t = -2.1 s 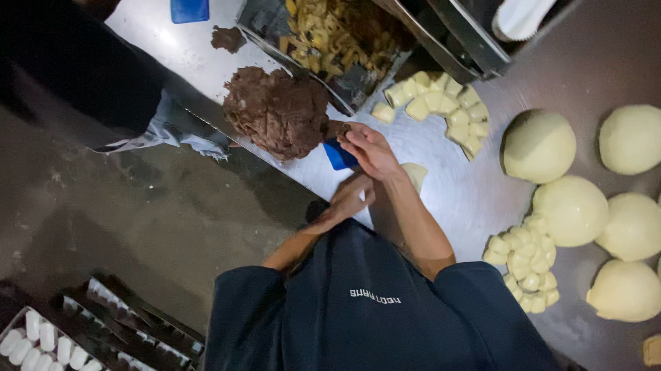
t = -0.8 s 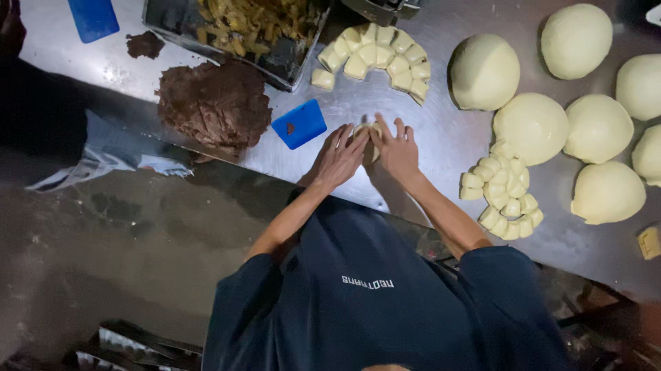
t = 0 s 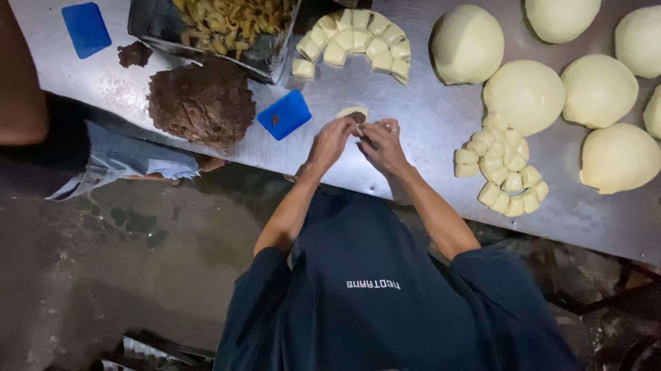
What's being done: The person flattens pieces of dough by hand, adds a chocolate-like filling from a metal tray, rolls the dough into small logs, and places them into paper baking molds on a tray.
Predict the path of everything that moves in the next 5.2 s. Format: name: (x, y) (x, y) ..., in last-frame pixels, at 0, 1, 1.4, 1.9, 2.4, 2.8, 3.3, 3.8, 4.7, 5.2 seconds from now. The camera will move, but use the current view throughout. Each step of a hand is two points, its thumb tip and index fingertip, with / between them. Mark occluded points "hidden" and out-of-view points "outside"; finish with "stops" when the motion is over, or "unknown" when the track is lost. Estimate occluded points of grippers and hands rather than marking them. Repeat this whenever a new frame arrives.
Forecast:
small dough piece: (352, 116) (347, 123) (347, 123) (347, 123) (347, 123) (364, 129) (362, 128) (368, 128) (363, 133) (363, 118)
banana slice: hidden hidden hidden (245, 27) (327, 90) (368, 125) hidden hidden hidden hidden
left hand: (350, 128)/(350, 125) (333, 174)/(338, 157) (322, 158)/(324, 141) (325, 166)/(326, 149) (325, 108)/(324, 96) (365, 130)/(363, 124) (361, 121)/(359, 102) (359, 140)/(364, 130) (351, 180)/(349, 158) (360, 137)/(362, 126)
right hand: (360, 143)/(360, 128) (374, 167)/(367, 149) (243, 45)/(240, 32) (243, 30)/(242, 21) (333, 86)/(330, 79) (373, 131)/(374, 124) (375, 117)/(367, 95) (373, 145)/(370, 130) (380, 183)/(378, 157) (367, 134)/(366, 117)

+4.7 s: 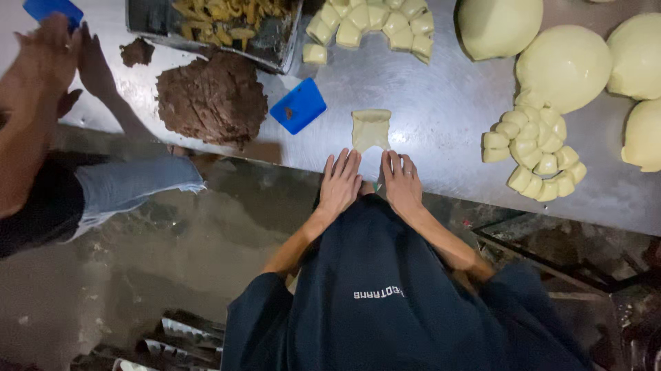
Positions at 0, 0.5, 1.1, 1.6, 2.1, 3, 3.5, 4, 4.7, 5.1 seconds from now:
blue plastic dough scraper: (299, 106) (299, 106) (299, 106) (299, 106) (299, 106) (274, 92) (359, 89) (383, 131) (371, 127) (372, 128)
small dough piece: (371, 130) (370, 115) (366, 124) (368, 131) (367, 137) (353, 139) (353, 139) (358, 136) (357, 141) (361, 135)
left hand: (359, 176)/(357, 154) (368, 133)/(370, 120) (364, 146)/(367, 131) (361, 148)/(366, 135) (360, 158)/(367, 144) (273, 113)/(264, 95) (318, 127)/(314, 108) (357, 144)/(358, 128) (352, 152)/(354, 137) (352, 144)/(349, 130)
right hand: (389, 180)/(386, 154) (375, 131)/(373, 114) (376, 139)/(372, 131) (380, 146)/(377, 139) (377, 157)/(375, 151) (287, 115)/(267, 78) (360, 95)/(365, 90) (382, 139)/(386, 140) (371, 136)/(376, 137) (377, 128)/(380, 129)

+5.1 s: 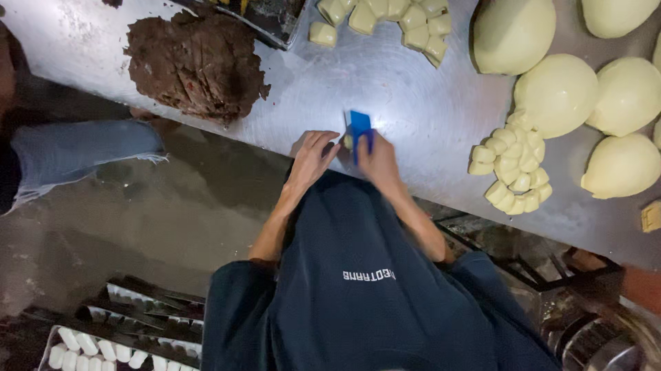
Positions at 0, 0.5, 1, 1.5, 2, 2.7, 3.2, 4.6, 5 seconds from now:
blue plastic dough scraper: (360, 134) (388, 109) (384, 117) (384, 117) (394, 117) (441, 97) stops
small dough piece: (349, 141) (360, 123) outside outside outside stops
small dough piece: (323, 35) (323, 35) (323, 35) (323, 35) (307, 16) (322, 65) (346, 92) outside (310, 64)
left hand: (338, 147)/(338, 133) (357, 135)/(361, 115) (305, 54)/(298, 24) (292, 82)/(283, 67) (316, 24)/(296, 10) (325, 73)/(324, 58) (341, 62)/(341, 66) (307, 74)/(297, 54) (294, 99)/(292, 81)
right hand: (366, 135)/(368, 136) (387, 109)/(396, 99) outside outside (376, 136)/(378, 121) (346, 64)/(335, 55) (378, 61)/(356, 91) (516, 48)/(543, 37) (314, 110)/(319, 88)

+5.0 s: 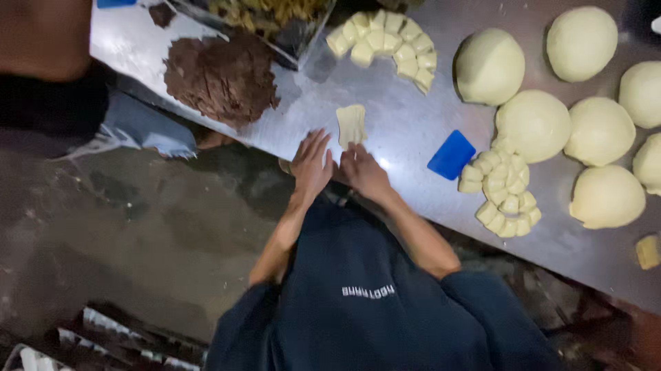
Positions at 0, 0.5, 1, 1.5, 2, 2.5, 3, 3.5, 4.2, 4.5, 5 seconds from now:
dab of chocolate filling: hidden hidden hidden hidden hidden (307, 113) (364, 116) (358, 124) (358, 117) (355, 111) (355, 111)
left hand: (329, 152)/(329, 138) (350, 149)/(353, 128) (354, 170)/(353, 143) (345, 170)/(346, 157) (348, 177)/(355, 166) (348, 168)/(353, 157) (335, 116)/(333, 111) (341, 142)/(339, 125) (352, 151)/(355, 125) (345, 151)/(355, 139) (346, 169)/(348, 150)
right hand: (344, 163)/(349, 146) (355, 146)/(355, 124) (357, 169)/(357, 146) (332, 152)/(325, 134) (305, 127)/(290, 111) (317, 123)/(315, 117) (364, 126)/(361, 120) (376, 149)/(363, 129) (381, 153)/(364, 132) (377, 153)/(365, 135) (377, 170)/(371, 148)

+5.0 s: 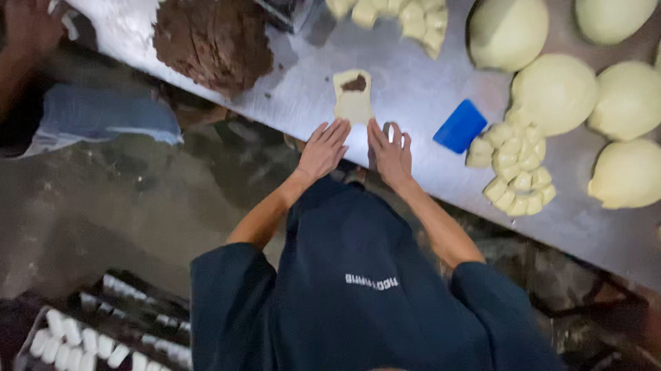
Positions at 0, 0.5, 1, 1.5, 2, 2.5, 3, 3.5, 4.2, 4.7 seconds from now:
small dough piece: (353, 98) (354, 101) (354, 101) (354, 101) (357, 113) (351, 112) (356, 121) (355, 104) (355, 119) (352, 120)
banana slice: hidden hidden hidden (279, 10) (357, 93) (353, 95) hidden hidden (355, 115) hidden
left hand: (345, 148)/(347, 128) (348, 101)/(342, 77) (297, 86)/(297, 75) (285, 77)/(284, 66) (353, 100)/(350, 93) (352, 106)/(348, 90) (357, 105)/(354, 90) (348, 117)/(351, 106) (349, 165)/(350, 138) (352, 107)/(356, 95)
right hand: (378, 149)/(371, 126) (367, 152)/(366, 129) (293, 16)/(290, 9) (285, 17)/(285, 7) (359, 99)/(360, 91) (361, 102)/(355, 90) (361, 103)/(364, 95) (363, 118)/(356, 101) (370, 158)/(362, 137) (363, 112)/(361, 96)

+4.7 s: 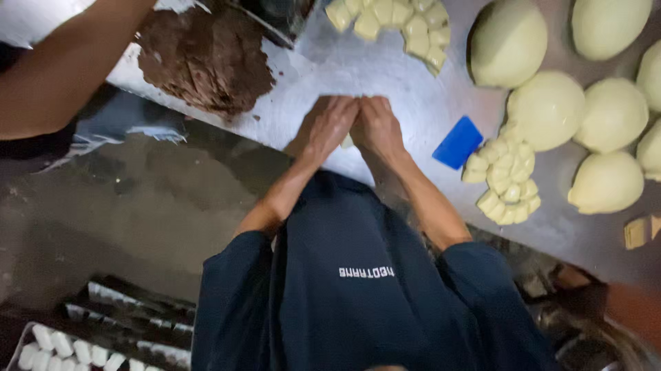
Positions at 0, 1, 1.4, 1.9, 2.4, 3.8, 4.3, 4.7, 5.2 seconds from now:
blue plastic dough scraper: (458, 142) (458, 142) (458, 142) (458, 142) (458, 142) (458, 142) (432, 145) (433, 136) (389, 145)
small dough piece: (351, 129) (353, 108) (352, 117) (351, 123) (349, 127) (364, 125) (360, 129) (356, 133) (363, 152)
left hand: (350, 113)/(356, 100) (347, 128)/(350, 119) (345, 131)/(350, 122) (345, 139)/(350, 128) (347, 143)/(351, 131) (362, 122)/(366, 99) (370, 143)/(377, 119) (350, 140)/(346, 115) (355, 160)/(359, 145)
right hand: (363, 120)/(361, 103) (356, 133)/(354, 118) (357, 135)/(356, 127) (362, 137)/(361, 130) (359, 142)/(358, 135) (415, 97)/(419, 85) (424, 138)/(453, 127) (410, 140)/(465, 131) (387, 150)/(393, 150)

